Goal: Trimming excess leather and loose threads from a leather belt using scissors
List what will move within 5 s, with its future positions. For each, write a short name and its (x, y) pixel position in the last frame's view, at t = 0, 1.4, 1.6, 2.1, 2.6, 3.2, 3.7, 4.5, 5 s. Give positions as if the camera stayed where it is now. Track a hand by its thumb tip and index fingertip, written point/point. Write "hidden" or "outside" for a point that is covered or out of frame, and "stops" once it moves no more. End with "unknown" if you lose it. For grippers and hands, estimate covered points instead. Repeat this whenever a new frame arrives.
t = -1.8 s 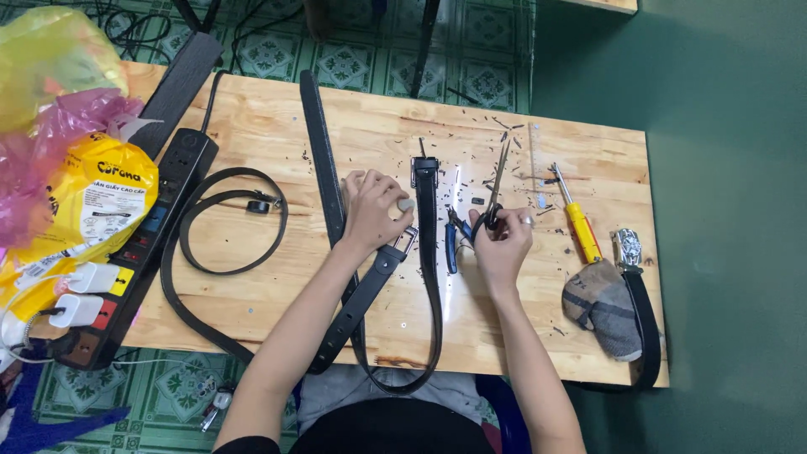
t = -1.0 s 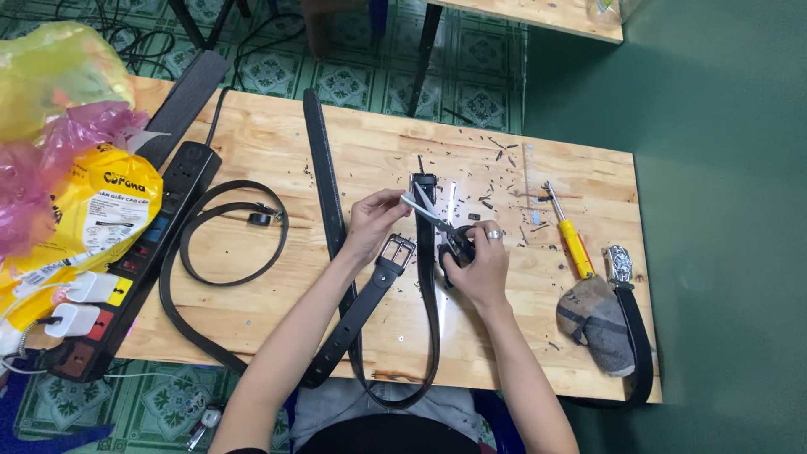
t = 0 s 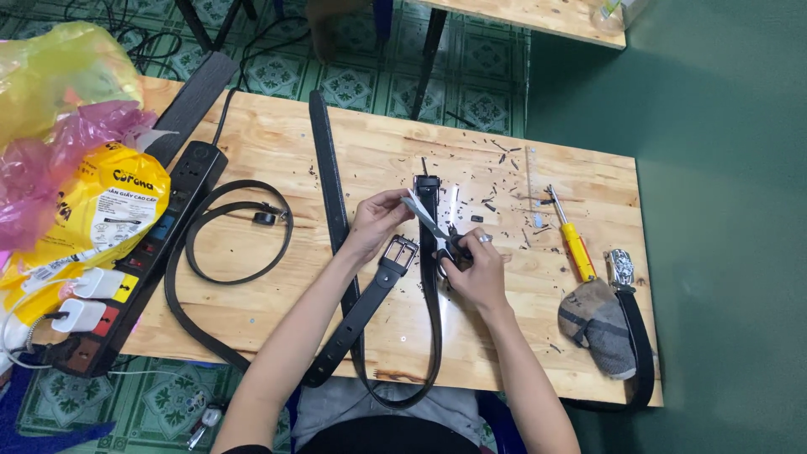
left hand: (406, 205)/(409, 191) (400, 196)/(404, 183) (402, 200)/(405, 188) (403, 202)/(407, 189) (403, 202)/(408, 190) (415, 215)/(414, 200) (418, 218)/(418, 204) (408, 219)/(410, 214) (402, 207)/(408, 199)

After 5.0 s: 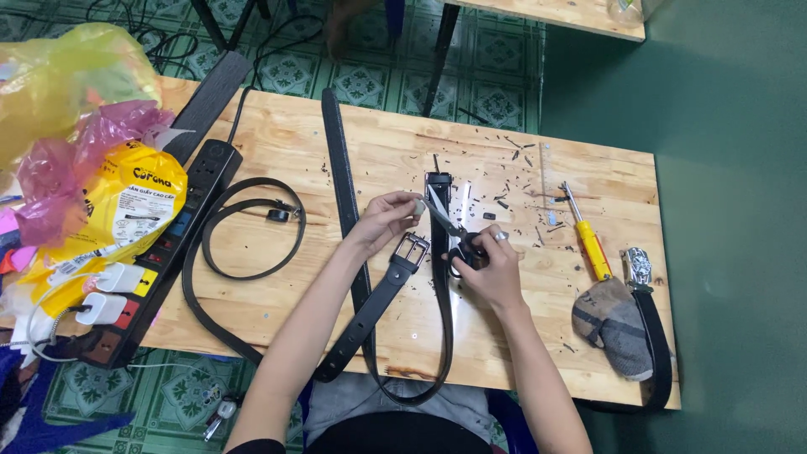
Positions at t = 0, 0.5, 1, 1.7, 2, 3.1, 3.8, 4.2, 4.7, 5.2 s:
black-handled scissors: (459, 235) (448, 235) (447, 233) (447, 233) (448, 231) (501, 222) stops
black belt with silver pin buckle: (371, 310) (371, 310) (371, 310) (371, 310) (371, 310) (347, 320) (342, 307) (347, 301) stops
left hand: (414, 205)/(420, 197) (413, 203)/(415, 190) (409, 193)/(417, 188) (403, 187)/(417, 184) (406, 188)/(419, 186) (367, 320)/(356, 322) (365, 297)/(359, 301) (369, 295)/(366, 302) (366, 293)/(360, 303) (362, 289)/(358, 296)
right hand: (456, 257)/(477, 249) (449, 258)/(470, 252) (447, 258)/(468, 252) (450, 257)/(469, 250) (451, 256)/(469, 249) (497, 242)/(512, 248) outside (468, 377)/(469, 385) (422, 281)/(401, 263) (289, 143)/(284, 141)

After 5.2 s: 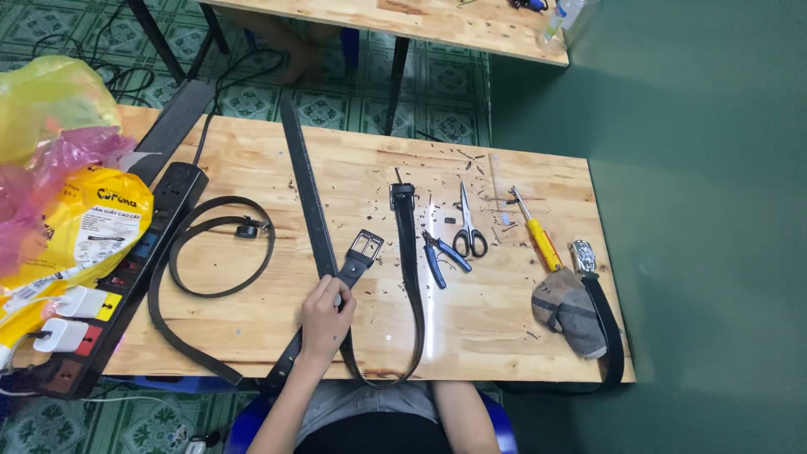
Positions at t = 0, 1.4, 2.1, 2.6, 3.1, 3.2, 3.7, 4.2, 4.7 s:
blue-handled flush cutters: (438, 253) (438, 253) (438, 253) (438, 253) (438, 257) (437, 254) (454, 234) (435, 248) (438, 247)
small round grey piece: hidden hidden hidden hidden (388, 220) (387, 221) (395, 206) (404, 221) (406, 226)
black belt with silver pin buckle: (324, 309) (327, 311) (335, 308) (337, 308) (348, 316) stops
black belt with dark buckle: (381, 385) (381, 385) (397, 385) stops
left hand: (344, 296)/(340, 302) (350, 297)/(345, 297) (363, 291)/(357, 289) (394, 285)/(371, 277) (392, 226)/(398, 217) (396, 228)/(395, 215) (401, 212)/(395, 193) (408, 228)/(401, 210) (408, 232)/(403, 213)
right hand: (270, 158)/(263, 158) (277, 182)/(273, 168) unknown

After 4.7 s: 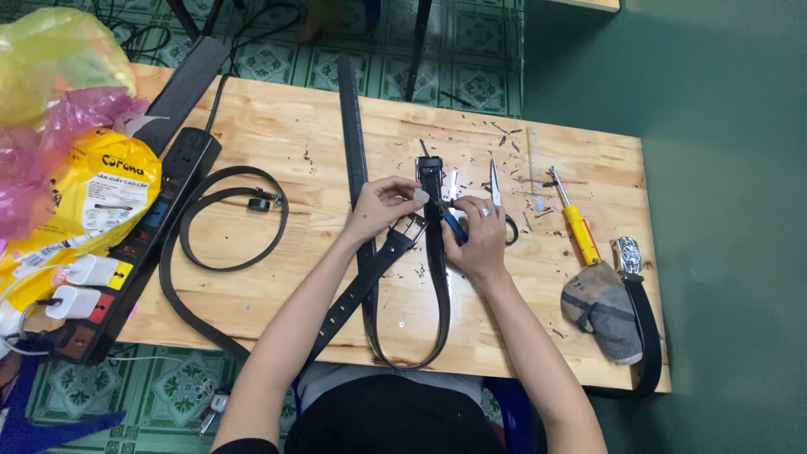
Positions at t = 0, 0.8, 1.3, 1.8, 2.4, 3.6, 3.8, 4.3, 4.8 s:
right hand: (442, 219)/(454, 203) (441, 218)/(451, 204) (440, 217)/(450, 203) (440, 218)/(448, 205) (438, 217)/(447, 208) (437, 218)/(450, 204) (437, 218)/(451, 204) (437, 220)/(449, 207) (439, 226)/(455, 227)

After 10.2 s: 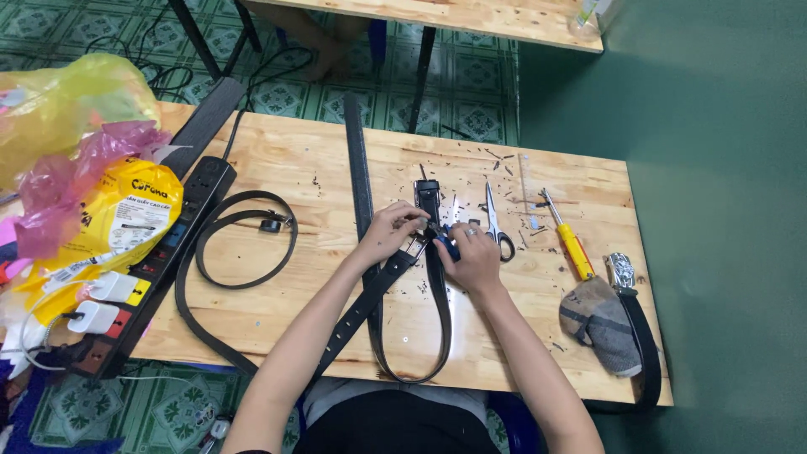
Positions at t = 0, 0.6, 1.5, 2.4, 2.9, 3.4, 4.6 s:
blue-handled flush cutters: (446, 241) (443, 238) (456, 236) (456, 236) (460, 237) (454, 241) (466, 228)
small round grey piece: (424, 221) (422, 215) (419, 220) (420, 221) (419, 223) (427, 228) (438, 240)
left hand: (419, 219)/(428, 211) (417, 216)/(426, 210) (420, 223)/(423, 216) (422, 225)/(424, 219) (422, 225)/(424, 219) (429, 231)/(428, 220) (435, 234)/(437, 237)
right hand: (437, 238)/(452, 240) (434, 239)/(450, 240) (448, 235)/(462, 235) (448, 235)/(460, 234) (457, 233)/(460, 230) (441, 242)/(453, 235) (433, 241)/(436, 238)

